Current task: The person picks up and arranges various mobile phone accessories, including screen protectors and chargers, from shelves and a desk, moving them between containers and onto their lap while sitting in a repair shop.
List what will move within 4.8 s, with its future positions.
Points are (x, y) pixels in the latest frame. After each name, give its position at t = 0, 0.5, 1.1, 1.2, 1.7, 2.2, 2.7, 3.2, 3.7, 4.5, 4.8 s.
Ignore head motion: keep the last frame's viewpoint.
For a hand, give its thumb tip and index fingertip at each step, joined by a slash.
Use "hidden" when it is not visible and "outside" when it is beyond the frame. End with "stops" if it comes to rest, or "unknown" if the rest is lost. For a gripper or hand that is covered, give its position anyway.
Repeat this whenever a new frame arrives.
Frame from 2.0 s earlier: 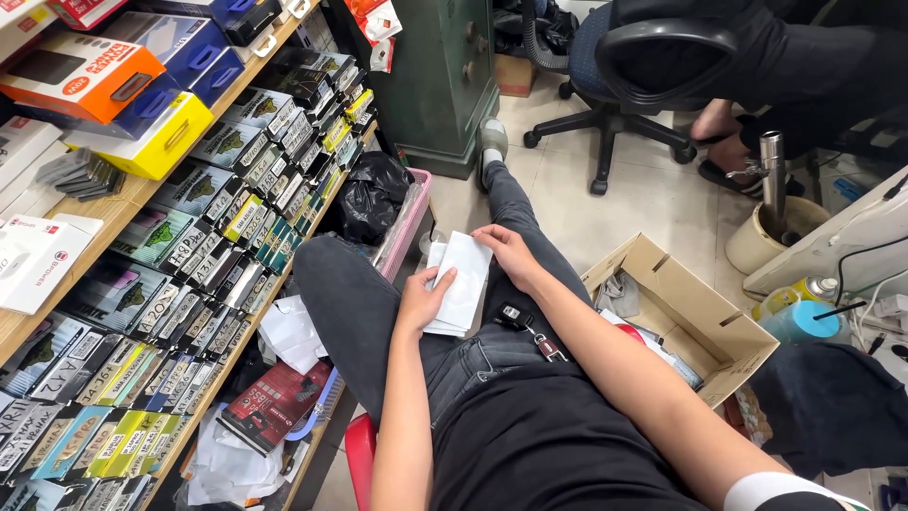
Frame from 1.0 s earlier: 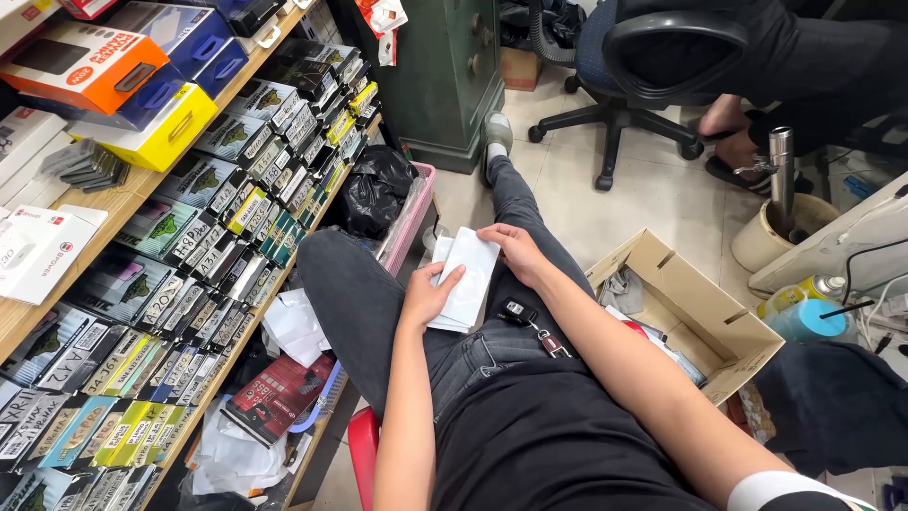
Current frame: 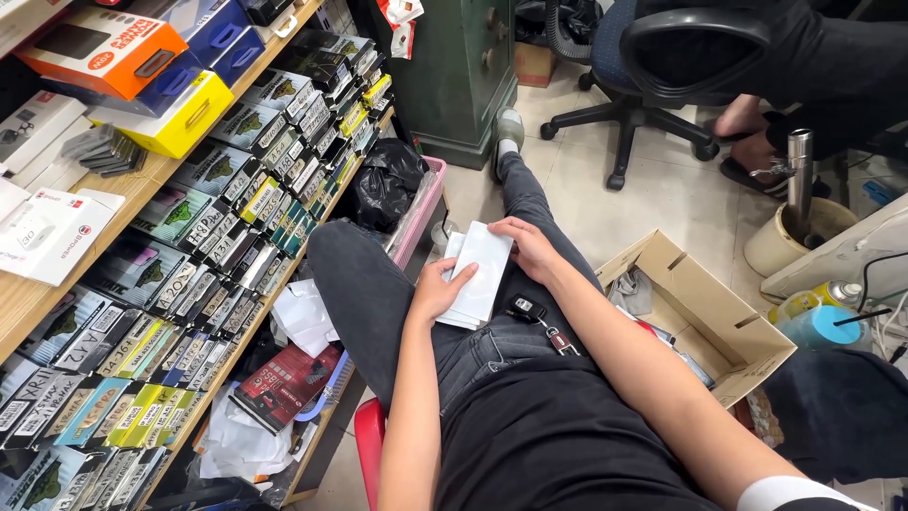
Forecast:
black printed screen protector: hidden (491, 217) (514, 209) (521, 205) (485, 231) (475, 235) (478, 232) (478, 234) (485, 237) (484, 236) (476, 228)
left hand: (481, 262)/(468, 261) (477, 258)/(467, 259) (468, 255)/(463, 258) (463, 253)/(460, 256) (465, 254)/(465, 257) (462, 250)/(462, 253) (462, 251)/(462, 252) (461, 253)/(462, 254) (467, 255)/(466, 254) (466, 252)/(464, 252) (456, 249)/(456, 248)
right hand: (490, 228)/(489, 226) (493, 219)/(493, 223) (520, 197)/(518, 209) (532, 199)/(528, 211) (493, 216)/(495, 227) (483, 231)/(483, 205) (473, 239)/(464, 221) (469, 254)/(458, 228) (487, 221)/(491, 196) (495, 215)/(499, 192) (474, 243)/(466, 221)

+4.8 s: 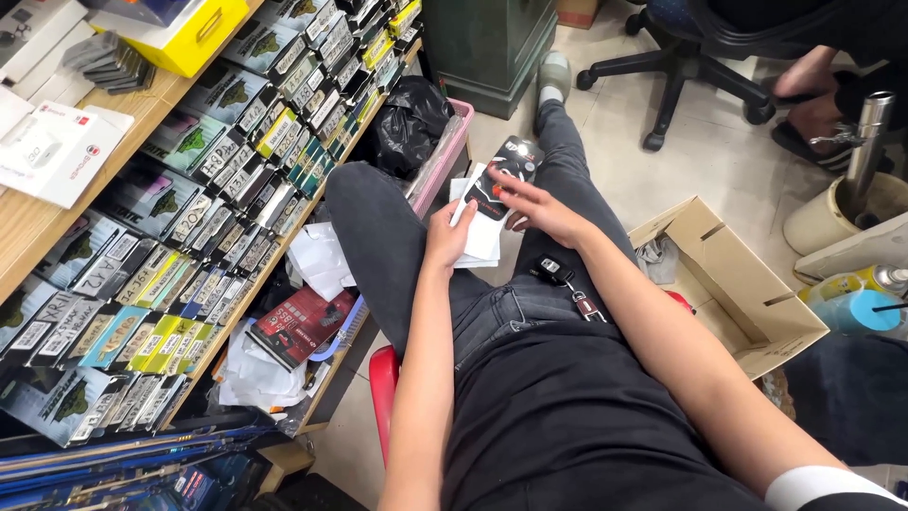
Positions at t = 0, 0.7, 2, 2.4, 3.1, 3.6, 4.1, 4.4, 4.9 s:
right hand: (500, 194)/(493, 171) (521, 171)/(532, 143) (502, 192)/(501, 162) (502, 191)/(498, 161) (493, 216)/(478, 189) (507, 186)/(511, 153) (501, 200)/(493, 170) (512, 180)/(520, 146) (504, 188)/(500, 161)

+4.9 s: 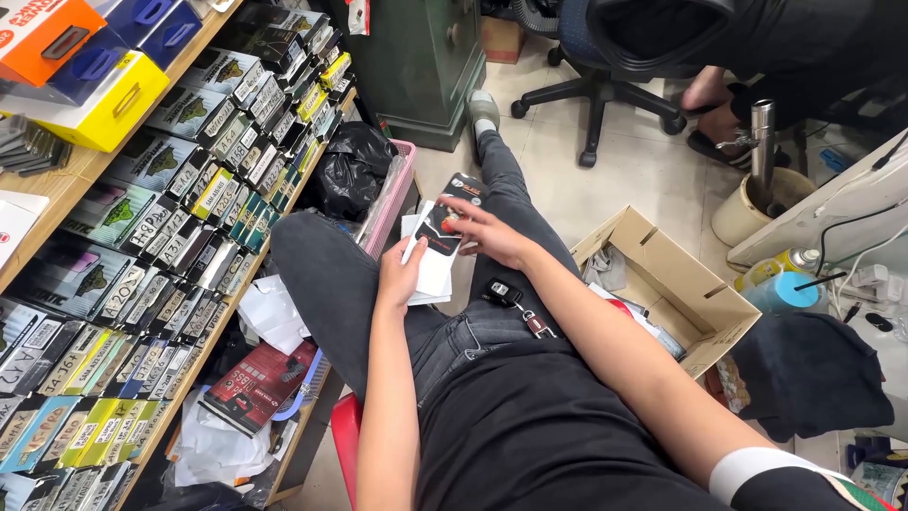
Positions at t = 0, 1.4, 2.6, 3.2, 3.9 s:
right hand: (446, 222)/(440, 197) (459, 211)/(461, 182) (441, 245)/(430, 215) (463, 203)/(472, 172) (466, 201)/(476, 171)

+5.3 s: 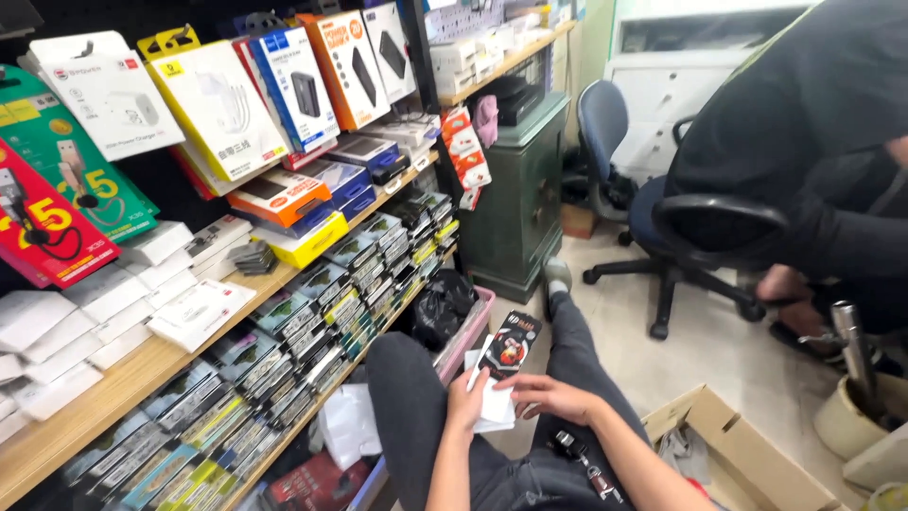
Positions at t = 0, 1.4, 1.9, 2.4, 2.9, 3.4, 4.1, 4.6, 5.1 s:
stack of white paper sleeves: (491, 400) (496, 405) (503, 410) (501, 409) (505, 412) (503, 409) (503, 410) (500, 409) (493, 392)
white paper sleeve: (495, 392) (504, 396) (515, 395) (505, 407) (508, 410) (506, 406) (507, 407) (504, 405) (547, 351)
black printed screen protector: (511, 343) (522, 355) (532, 353) (529, 354) (540, 340) (535, 344) (529, 354) hidden hidden
left hand: (486, 370)/(494, 371) (498, 374)/(503, 373) (499, 369)/(513, 383) (498, 374)/(503, 383) (503, 381)/(500, 386) (501, 376)/(502, 382) (502, 376)/(503, 382) (501, 374)/(503, 382) (487, 367)/(500, 369)
right hand: (511, 396)/(494, 391) (540, 345)/(563, 331) (535, 348)/(534, 354) (531, 347)/(533, 361) (544, 340)/(545, 349) (539, 341)/(539, 352) (536, 349)/(544, 327) (522, 364)/(518, 361) (578, 329)/(580, 320)

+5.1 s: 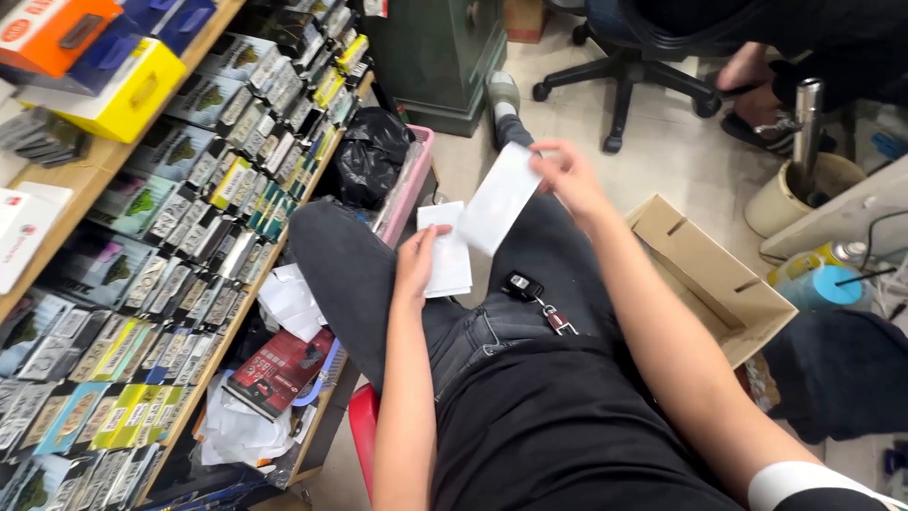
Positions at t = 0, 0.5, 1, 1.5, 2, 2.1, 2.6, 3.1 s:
stack of white paper sleeves: (444, 251) (448, 252) (451, 252) (445, 249) (451, 251) (453, 254) (459, 262) (463, 264)
white paper sleeve: (499, 197) (671, 224) (657, 319) (647, 307) hidden hidden hidden hidden
left hand: (432, 225)/(448, 224) (439, 233)/(454, 230) (446, 236)/(458, 231) (448, 240)/(448, 226) (460, 241)/(449, 224) (466, 247)/(454, 227) (457, 245)/(448, 222) (460, 242)/(461, 239)
right hand: (534, 163)/(535, 150) (714, 226)/(714, 221) (683, 331)/(685, 326) (656, 255)/(656, 258) (475, 184)/(471, 176) (473, 199)/(474, 186) (475, 222)/(471, 216) (486, 203)/(483, 213)

